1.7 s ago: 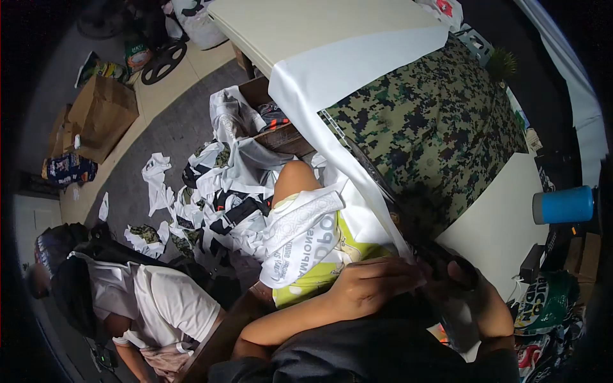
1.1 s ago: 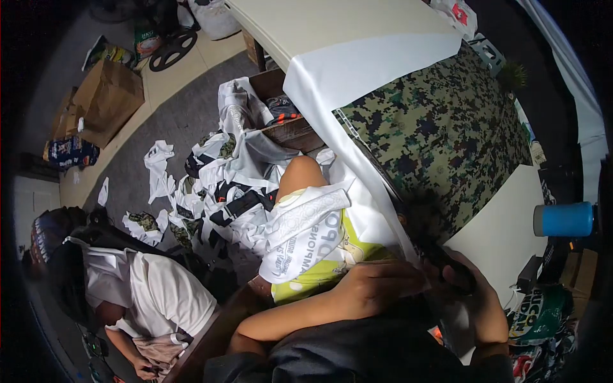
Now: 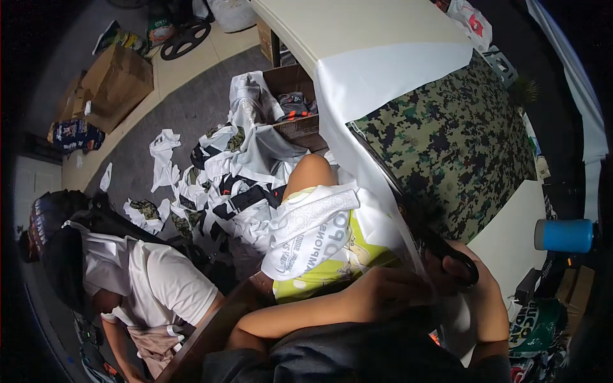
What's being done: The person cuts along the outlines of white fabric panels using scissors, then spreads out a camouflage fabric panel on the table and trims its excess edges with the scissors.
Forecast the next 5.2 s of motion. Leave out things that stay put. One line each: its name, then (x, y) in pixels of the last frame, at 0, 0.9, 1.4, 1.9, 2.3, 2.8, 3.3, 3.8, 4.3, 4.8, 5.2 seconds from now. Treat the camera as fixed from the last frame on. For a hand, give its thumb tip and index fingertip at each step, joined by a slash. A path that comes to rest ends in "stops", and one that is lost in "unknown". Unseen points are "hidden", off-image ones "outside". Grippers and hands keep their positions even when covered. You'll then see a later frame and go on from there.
large black-handled scissors: (414, 223) (407, 191) (527, 276) (533, 275) (553, 265) (553, 265) (553, 265) (553, 265) (553, 265) (553, 265) (569, 288)
camouflage fabric panel with white edge: (443, 142) (444, 132) (497, 163) (526, 174) (583, 204) (584, 219) hidden hidden (510, 83) (572, 118) (593, 139)
left hand: (416, 306)/(429, 300) (424, 300)/(436, 298) (350, 180)/(340, 160) (420, 203)/(450, 185) (507, 252)/(529, 232) (522, 244)/(519, 231) (541, 338)/(526, 322) unknown
right hand: (447, 263)/(423, 261) (439, 234)/(422, 238) (512, 302)/(513, 301) (516, 298)/(523, 295) (523, 296)/(558, 264) (543, 308)/(553, 293) unknown

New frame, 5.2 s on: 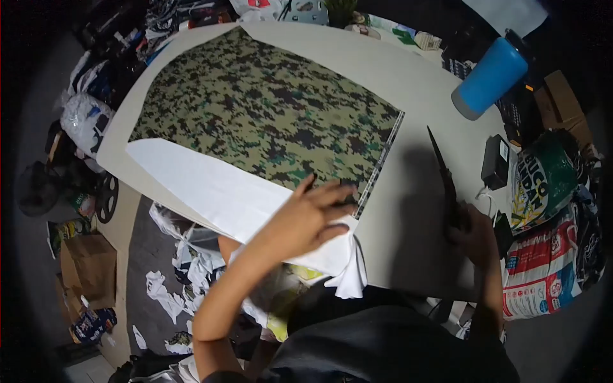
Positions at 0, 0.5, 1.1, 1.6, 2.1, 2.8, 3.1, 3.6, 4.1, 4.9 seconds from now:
large black-handled scissors: (448, 190) (420, 275) (406, 274) (416, 279) (402, 265) (403, 249) (403, 246) (393, 241) (385, 234) (392, 234)
camouflage fabric panel with white edge: (268, 115) (256, 130) (256, 130) (256, 130) (250, 152) (252, 161) (252, 158) (251, 152) (248, 151) (247, 148)
left hand: (344, 244)/(354, 209) (333, 251)/(362, 197) unknown
right hand: (454, 233)/(457, 217) (449, 306)/(440, 308) (446, 309)/(447, 309) (453, 303)/(450, 309) (449, 296)/(437, 291) (460, 283)/(444, 273) (461, 275)/(451, 270) (446, 264)/(434, 262) (445, 261)/(431, 260) (445, 256)/(433, 256)

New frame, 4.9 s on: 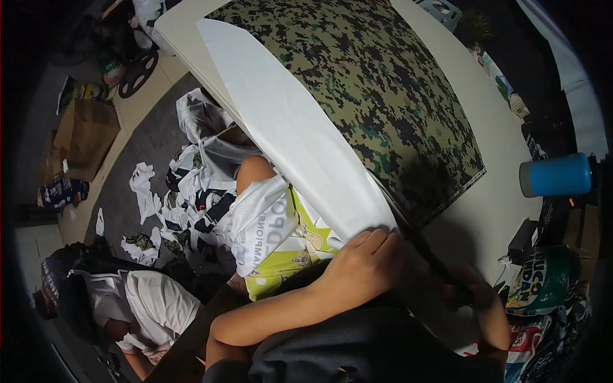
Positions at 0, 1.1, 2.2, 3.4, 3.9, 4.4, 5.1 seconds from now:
large black-handled scissors: (420, 243) (411, 230) (401, 201) (398, 179) (385, 158) (386, 157) (363, 132)
camouflage fabric panel with white edge: (358, 86) (358, 85) (359, 80) (355, 70) (357, 72) (357, 73) (354, 68)
left hand: (401, 249)/(402, 245) (397, 270)/(407, 255) (402, 281)/(410, 269) (410, 294)/(415, 289) (403, 297)/(416, 286) (404, 299)/(419, 286) (409, 294)/(410, 292)
right hand: (444, 292)/(434, 285) (432, 261)/(423, 265) (432, 227)/(420, 245) (427, 219)/(423, 227) (423, 191)/(419, 213) (418, 187)/(419, 209) (394, 154)/(400, 183)

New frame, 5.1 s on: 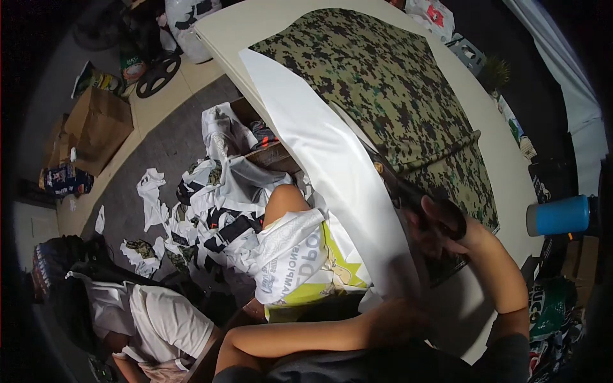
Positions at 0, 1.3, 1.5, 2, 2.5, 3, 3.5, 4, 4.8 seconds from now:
large black-handled scissors: (393, 178) (389, 178) (379, 159) (388, 152) (388, 155) (404, 172) (457, 174) (490, 309) (418, 269)
camouflage fabric panel with white edge: (388, 115) (387, 112) (387, 113) (394, 111) (396, 112) (393, 116) (378, 122) (418, 194) (433, 190)
left hand: (414, 328)/(415, 326) (425, 332)/(422, 332) (424, 333)/(421, 333) (433, 331)/(430, 331) (435, 333)/(432, 332) (421, 324)/(419, 321) (298, 150)/(284, 137) (307, 236)/(307, 228) (349, 242)/(350, 236)
right hand: (419, 202)/(421, 227) (415, 203)/(417, 222) (409, 178)/(409, 205) (414, 158)/(416, 194) (412, 167)/(427, 198) (431, 194)/(432, 216) (451, 211)/(464, 206) (463, 342)/(473, 327) (443, 301)/(418, 305)

